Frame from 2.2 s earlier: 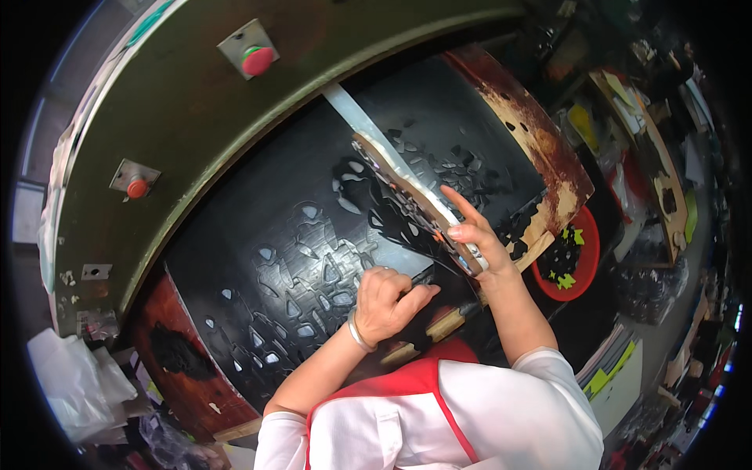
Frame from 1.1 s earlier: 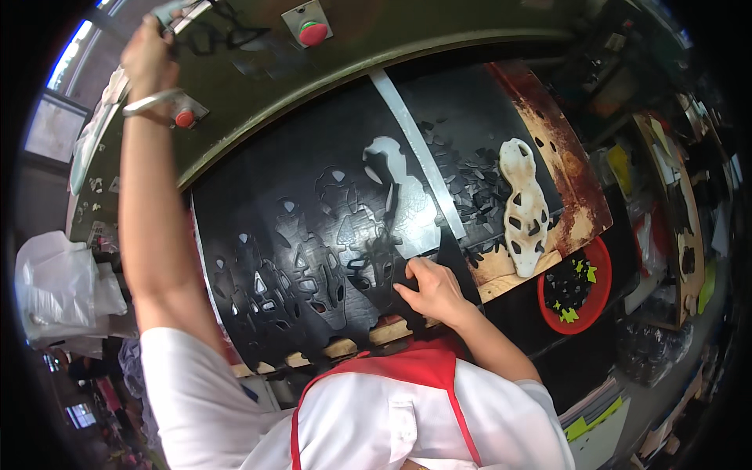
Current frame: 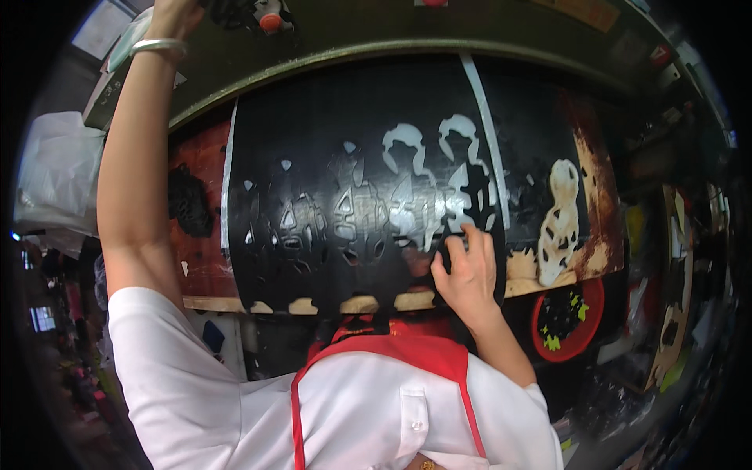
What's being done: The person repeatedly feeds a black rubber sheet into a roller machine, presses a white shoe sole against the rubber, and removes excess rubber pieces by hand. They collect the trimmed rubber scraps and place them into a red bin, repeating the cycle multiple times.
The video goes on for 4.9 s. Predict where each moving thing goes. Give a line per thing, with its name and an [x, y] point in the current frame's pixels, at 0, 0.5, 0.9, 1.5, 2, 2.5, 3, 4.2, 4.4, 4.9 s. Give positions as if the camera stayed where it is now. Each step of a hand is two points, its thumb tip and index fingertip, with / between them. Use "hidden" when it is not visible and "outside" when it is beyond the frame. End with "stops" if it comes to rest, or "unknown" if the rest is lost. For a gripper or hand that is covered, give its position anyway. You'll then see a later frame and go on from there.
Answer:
black rubber sheet: [358, 188] [343, 183] [357, 188] [322, 193] [327, 188] [310, 203] [296, 197] [328, 184] [330, 172] [304, 175]
bunch of black perforated rubber cutouts: [235, 14] [352, 252] [275, 83] [292, 244] [225, 90] [199, 163] [254, 216] [187, 187] [112, 165] [120, 179]
left hand: outside [354, 292]/[362, 278] [220, 32]/[239, 32] [309, 294]/[314, 275] [159, 68]/[176, 69] [224, 222]/[220, 208] [250, 242]/[257, 240] [126, 183]/[143, 178] [46, 170]/[61, 162] [72, 173]/[82, 169]
right hand: [442, 257]/[453, 248] [387, 276]/[383, 280] [375, 275]/[384, 275] [325, 277]/[329, 284] [331, 283]/[339, 284] [276, 287]/[282, 287] [274, 279]/[279, 283] [284, 231]/[292, 241] [287, 236]/[299, 244] [306, 249]/[316, 248]

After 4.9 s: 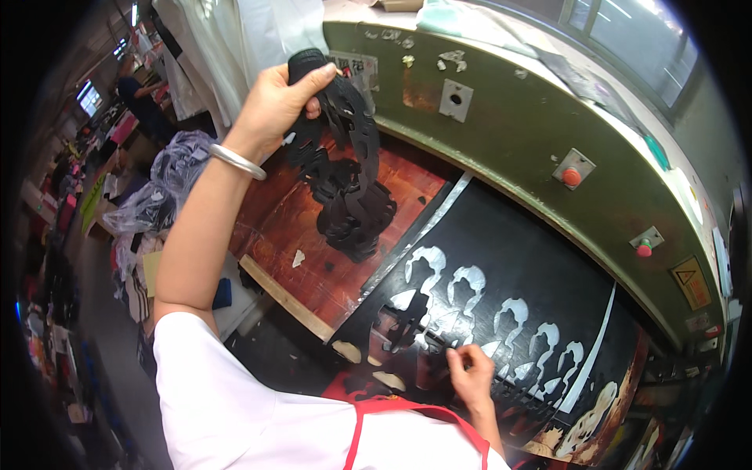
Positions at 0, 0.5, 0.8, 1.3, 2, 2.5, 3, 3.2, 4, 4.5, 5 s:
white sole-shaped cutting die: [591, 421] [591, 421] [591, 421] [591, 421] [610, 401] [598, 407] [479, 248] [476, 242] [493, 228] [502, 220] [474, 246]
black rubber sheet: [499, 305] [493, 306] [494, 309] [518, 322] [514, 315] [504, 314] [512, 299] [512, 299] [524, 263] [525, 282] [509, 313]
bunch of black perforated rubber cutouts: [335, 129] [350, 189] [349, 206] stops
red-brown wooden sliding table with cutting pad: [476, 294] [476, 294] [476, 294] [476, 294] [476, 294] [476, 294] [476, 294] [476, 294] [486, 288] [503, 274] [482, 309]
left hand: [332, 68]/[338, 79] [367, 205]/[377, 195] [391, 271]/[396, 247] [425, 281]/[439, 254] [435, 301]/[442, 274] [432, 310]/[437, 282] [427, 306]/[427, 273] [430, 299]/[431, 267] [434, 240]/[425, 247] [447, 259]/[437, 267] [428, 268]/[434, 252]
right hand: [449, 352]/[456, 356] [489, 366]/[490, 375] [518, 370]/[516, 377] [553, 440]/[572, 437] [591, 433]/[603, 419] [593, 430]/[593, 412] [452, 290]/[488, 259] [443, 281]/[487, 252] [621, 261]/[650, 284] [609, 322]/[625, 324] [445, 286]/[485, 248]

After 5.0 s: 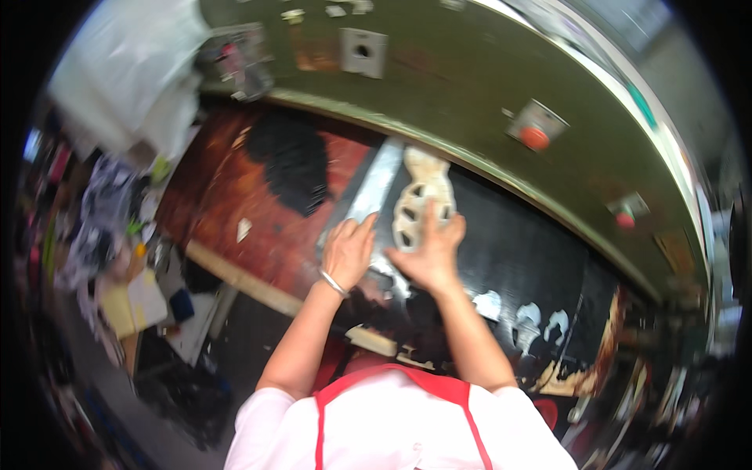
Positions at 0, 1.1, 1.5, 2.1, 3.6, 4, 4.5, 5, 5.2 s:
white sole-shaped cutting die: [423, 200] [473, 187] [483, 163] [483, 163] [516, 234] [524, 201] [528, 200] stops
black rubber sheet: [476, 276] [475, 239] [482, 203] [479, 212] [480, 243] [478, 226] [459, 215] [498, 211] [504, 232]
red-brown wooden sliding table with cutting pad: [447, 264] [446, 241] [452, 215] [459, 214] [463, 244] [480, 225] [481, 213] [516, 220] [520, 240]
left hand: [372, 237]/[375, 217] [374, 193]/[379, 178] [367, 183]/[364, 180] [357, 184]/[355, 192] [377, 247]/[387, 222] [379, 180]/[384, 166] [346, 180]/[338, 181] [344, 168]/[336, 166] [343, 195]/[335, 192]
right hand: [397, 252]/[435, 201] [470, 205]/[519, 178] [601, 178]/[631, 204] [568, 276]/[562, 284] [492, 288]/[529, 255] [525, 213]/[562, 199] [580, 182]/[624, 199] [555, 254]/[552, 261] [556, 283]/[560, 284]

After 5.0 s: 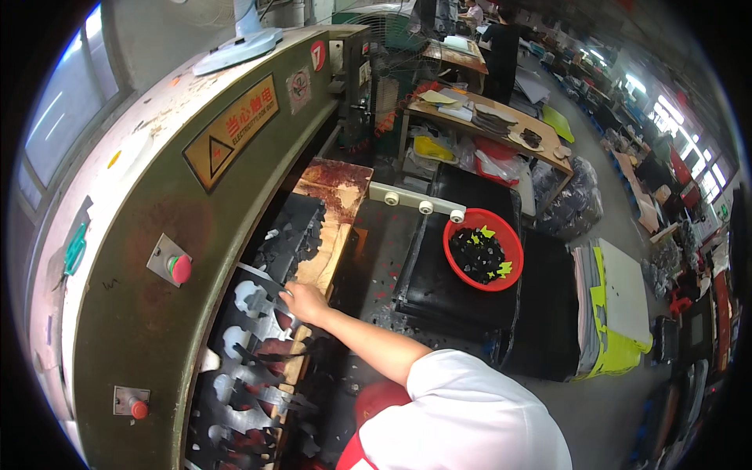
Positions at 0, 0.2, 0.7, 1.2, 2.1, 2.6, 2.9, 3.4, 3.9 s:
white sole-shaped cutting die: [209, 360] [209, 360] [255, 396] [278, 330] [249, 316] [245, 316] [242, 316] [239, 316] [282, 326]
black rubber sheet: [241, 376] [258, 375] [297, 394] [291, 403] [282, 396] [258, 404] [262, 397] [257, 399] [290, 418]
red-brown wooden sliding table with cutting pad: [247, 358] [265, 358] [286, 408] [276, 415] [279, 395] [267, 390] [272, 384] [265, 371] [307, 380]
right hand: [282, 296]/[291, 296] [311, 297]/[313, 288] [312, 413]/[271, 381] [315, 364]/[306, 312] [258, 349]/[250, 303] [183, 289]/[202, 231] [254, 278]/[261, 238] [326, 294]/[329, 292] [306, 375]/[285, 327]

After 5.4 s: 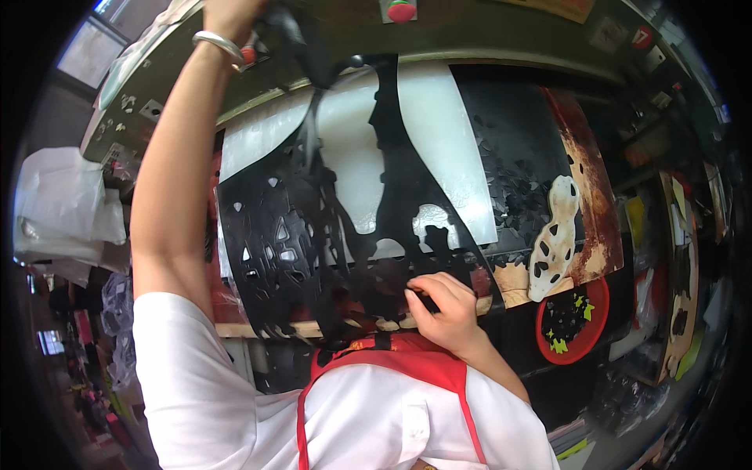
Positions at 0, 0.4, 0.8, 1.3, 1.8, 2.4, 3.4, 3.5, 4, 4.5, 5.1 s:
black rubber sheet: [347, 241] [354, 236] [351, 227] [355, 238] [351, 240] [353, 237] [339, 244] [336, 242] [344, 245] [335, 248] [322, 247]
bunch of black perforated rubber cutouts: [294, 47] [393, 167] [368, 120] [272, 119] [347, 228] [175, 81] [290, 248] [277, 237] [294, 246] [142, 139] [255, 268]
left hand: outside [361, 161]/[376, 168] [334, 98]/[345, 107] [285, 142]/[297, 127] [320, 200]/[332, 198] [121, 69]/[135, 68] [280, 245]/[283, 240] [258, 225]/[267, 222] [268, 222]/[282, 229] [109, 132]/[120, 119] [238, 264]/[250, 265]
right hand: [436, 280]/[441, 274] [395, 214]/[406, 226] [425, 227]/[423, 242] [392, 253]/[392, 284] [386, 252]/[392, 282] [386, 266]/[402, 277] [339, 295]/[343, 282] [338, 296]/[348, 283] [304, 275]/[316, 284] [284, 313]/[298, 298] [279, 317]/[282, 316]

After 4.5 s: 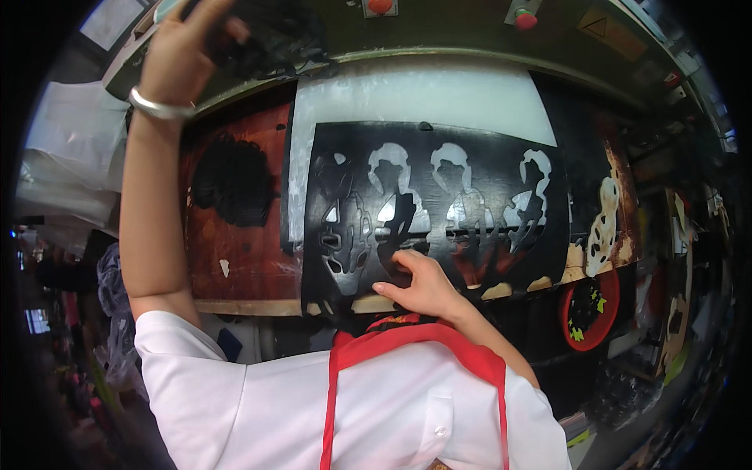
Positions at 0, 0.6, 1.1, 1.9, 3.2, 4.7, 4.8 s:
black rubber sheet: [432, 217] [421, 214] [428, 214] [413, 211] [384, 207] [484, 421] [466, 451]
bunch of black perforated rubber cutouts: [268, 33] [341, 232] [324, 190] [99, 112] [209, 162] hidden hidden
left hand: [228, 4]/outside [319, 226]/[331, 229] [283, 161]/[300, 170] unknown
right hand: [378, 283]/[389, 268] [372, 289]/[371, 287] [342, 247]/[352, 257] [374, 242]/[383, 246] [429, 258]/[419, 240] outside outside

